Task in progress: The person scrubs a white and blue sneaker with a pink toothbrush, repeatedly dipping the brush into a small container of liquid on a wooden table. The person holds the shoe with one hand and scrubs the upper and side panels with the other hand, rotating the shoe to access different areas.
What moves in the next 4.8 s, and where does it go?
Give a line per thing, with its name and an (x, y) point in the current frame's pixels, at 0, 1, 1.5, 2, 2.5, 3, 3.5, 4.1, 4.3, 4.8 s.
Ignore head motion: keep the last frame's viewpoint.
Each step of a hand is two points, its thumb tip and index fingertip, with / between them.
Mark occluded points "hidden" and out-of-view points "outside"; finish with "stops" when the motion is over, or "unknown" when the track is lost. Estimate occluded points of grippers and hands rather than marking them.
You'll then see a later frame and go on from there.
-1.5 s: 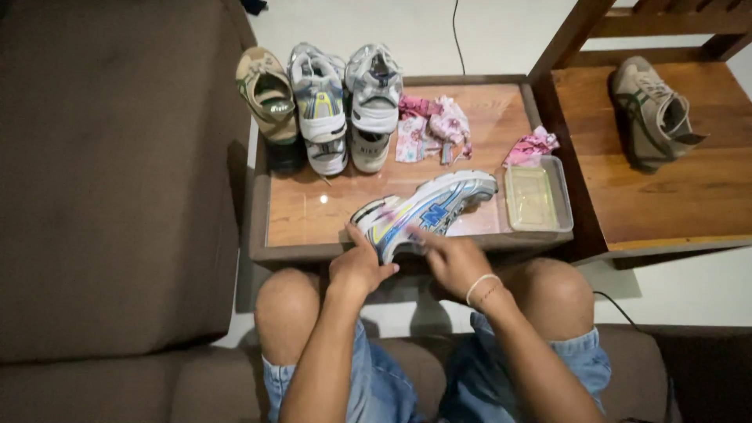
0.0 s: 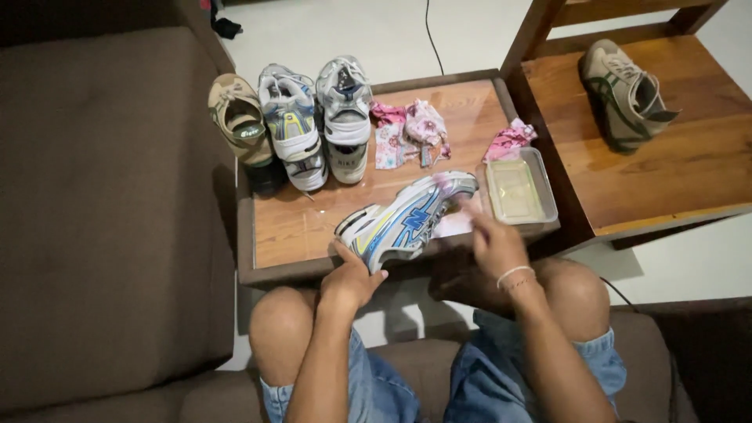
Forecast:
pink toothbrush: (462, 201) (470, 196) (464, 201) (442, 222) (446, 203) (409, 244) (442, 206) (440, 204) (434, 227) (407, 245)
right hand: (473, 232)/(465, 222) (477, 228)/(473, 199) (471, 233)/(463, 204) (453, 251)/(440, 229) (465, 238)/(452, 209) (435, 265)/(414, 245) (458, 238)/(442, 216) (459, 238)/(441, 207) (447, 251)/(432, 237) (434, 265)/(410, 245)

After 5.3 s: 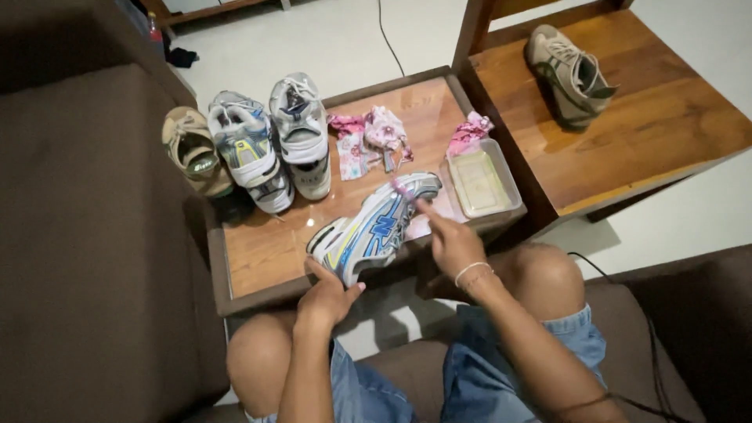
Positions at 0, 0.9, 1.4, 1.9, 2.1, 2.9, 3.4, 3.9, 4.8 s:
pink toothbrush: (417, 202) (485, 193) (430, 200) (382, 248) (407, 205) (356, 257) (363, 226) (364, 248) (421, 206)
right hand: (435, 232)/(419, 205) (490, 224)/(488, 197) (446, 233)/(434, 202) (408, 270)/(384, 252) (429, 237)/(411, 210) (388, 277)/(359, 257) (392, 252)/(368, 229) (400, 267)/(374, 248) (434, 236)/(419, 212)

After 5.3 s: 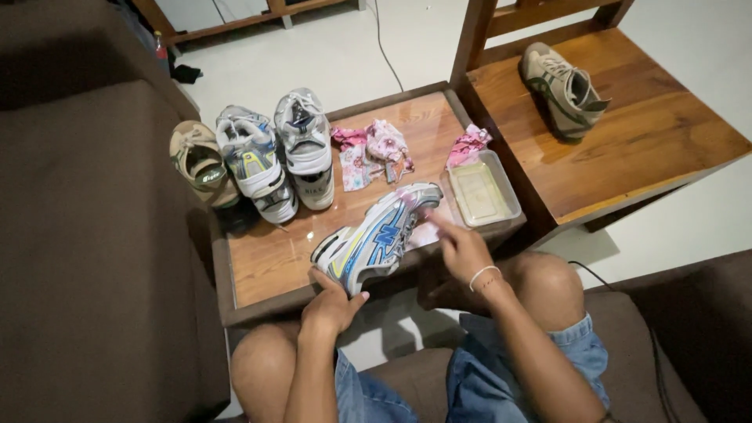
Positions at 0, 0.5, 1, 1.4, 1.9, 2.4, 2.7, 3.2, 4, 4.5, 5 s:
pink toothbrush: (425, 213) (407, 230) (416, 212) (410, 238) (416, 221) (407, 233) (452, 198) (484, 201) (429, 214) (415, 221) (397, 227)
left hand: (364, 294)/(312, 272) (363, 297)/(310, 273) (365, 292)/(312, 272) (364, 295)/(311, 273) (363, 292)/(311, 272) (355, 279)/(312, 246) (341, 267)/(329, 233) (333, 260)/(322, 236) (340, 262)/(325, 237) stops
right hand: (443, 240)/(426, 217) (432, 255)/(409, 230) (438, 241)/(423, 220) (432, 258)/(415, 245) (439, 245)/(418, 223) (429, 254)/(413, 237) (463, 219)/(457, 201) (488, 229)/(487, 204) (445, 241)/(434, 231) (428, 241)/(415, 230) (420, 245)/(402, 230)

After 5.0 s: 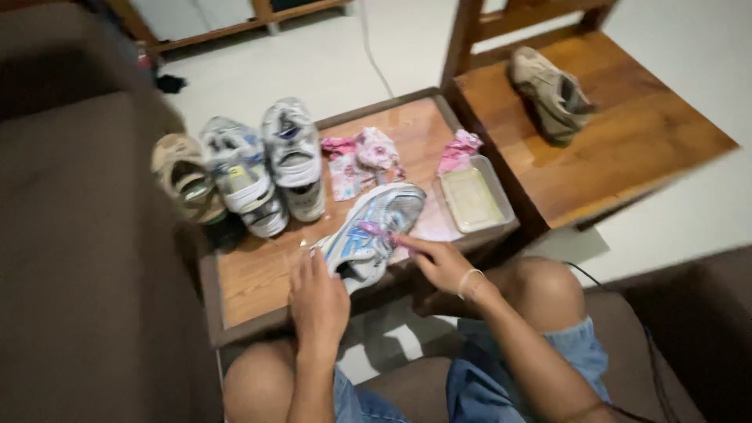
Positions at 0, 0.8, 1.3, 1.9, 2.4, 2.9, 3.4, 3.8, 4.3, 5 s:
pink toothbrush: (390, 236) (379, 249) (484, 190) (394, 240) (414, 223) (414, 233) (396, 237) (392, 246) (414, 230) (385, 248)
right hand: (414, 254)/(395, 239) (410, 261)/(390, 245) (490, 216)/(487, 191) (416, 261)/(393, 244) (433, 246)/(416, 228) (430, 251)/(414, 238) (422, 257)/(398, 239) (420, 260)/(397, 250) (424, 245)/(405, 228) (412, 263)/(387, 250)

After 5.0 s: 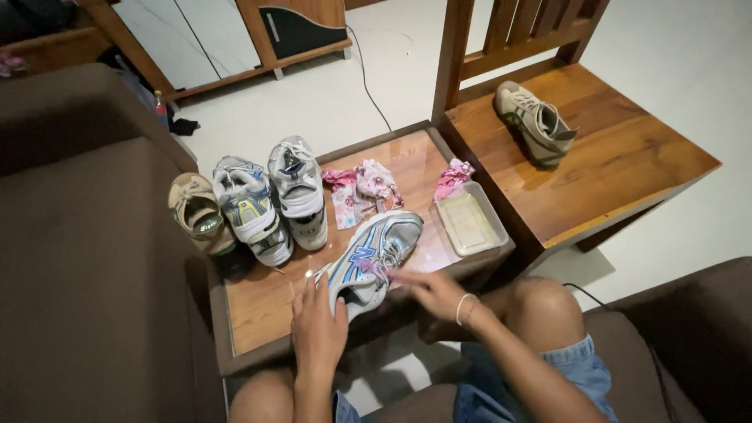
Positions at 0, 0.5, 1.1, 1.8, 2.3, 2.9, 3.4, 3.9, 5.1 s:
pink toothbrush: (385, 271) (410, 242) (393, 260) (416, 243) (390, 279) (478, 226) (457, 232) (412, 241) (403, 270)
left hand: (340, 300)/(325, 275) (340, 300)/(323, 274) (341, 302)/(323, 276) (342, 303)/(324, 276) (343, 302)/(324, 276) (342, 300)/(327, 272) (355, 304)/(342, 296) (321, 285)/(324, 307) (299, 276)/(309, 288)
right hand: (412, 285)/(388, 274) (427, 261)/(411, 242) (407, 273)/(394, 263) (432, 261)/(421, 248) (415, 289)/(395, 278) (486, 248)/(479, 226) (468, 257)/(463, 231) (430, 270)/(417, 246) (432, 290)/(415, 276)

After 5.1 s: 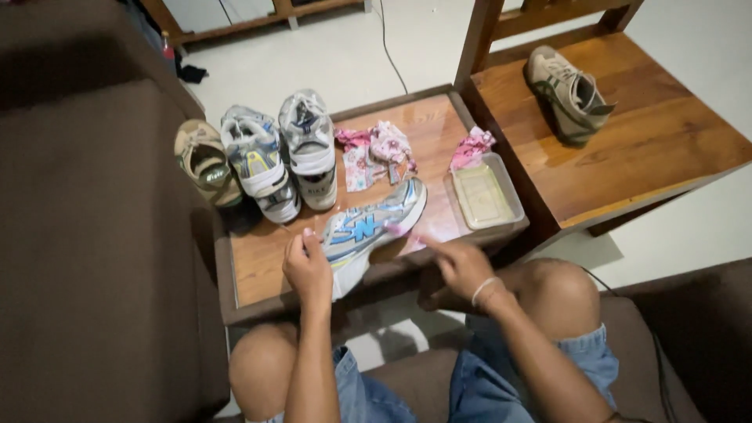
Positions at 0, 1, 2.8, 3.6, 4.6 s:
white and blue sneaker: (365, 231) (372, 234) (369, 243) (381, 232) (399, 246)
pink toothbrush: (412, 236) (400, 221) (427, 228) (388, 238) (497, 205)
left hand: (307, 233)/(316, 245) (311, 236)/(317, 250) outside/(570, 403) (334, 234)/(329, 257) (367, 269)/(355, 260)
right hand: (440, 259)/(424, 243) (419, 247)/(403, 227) (457, 250)/(440, 225) (420, 259)/(401, 239) (497, 233)/(496, 211)

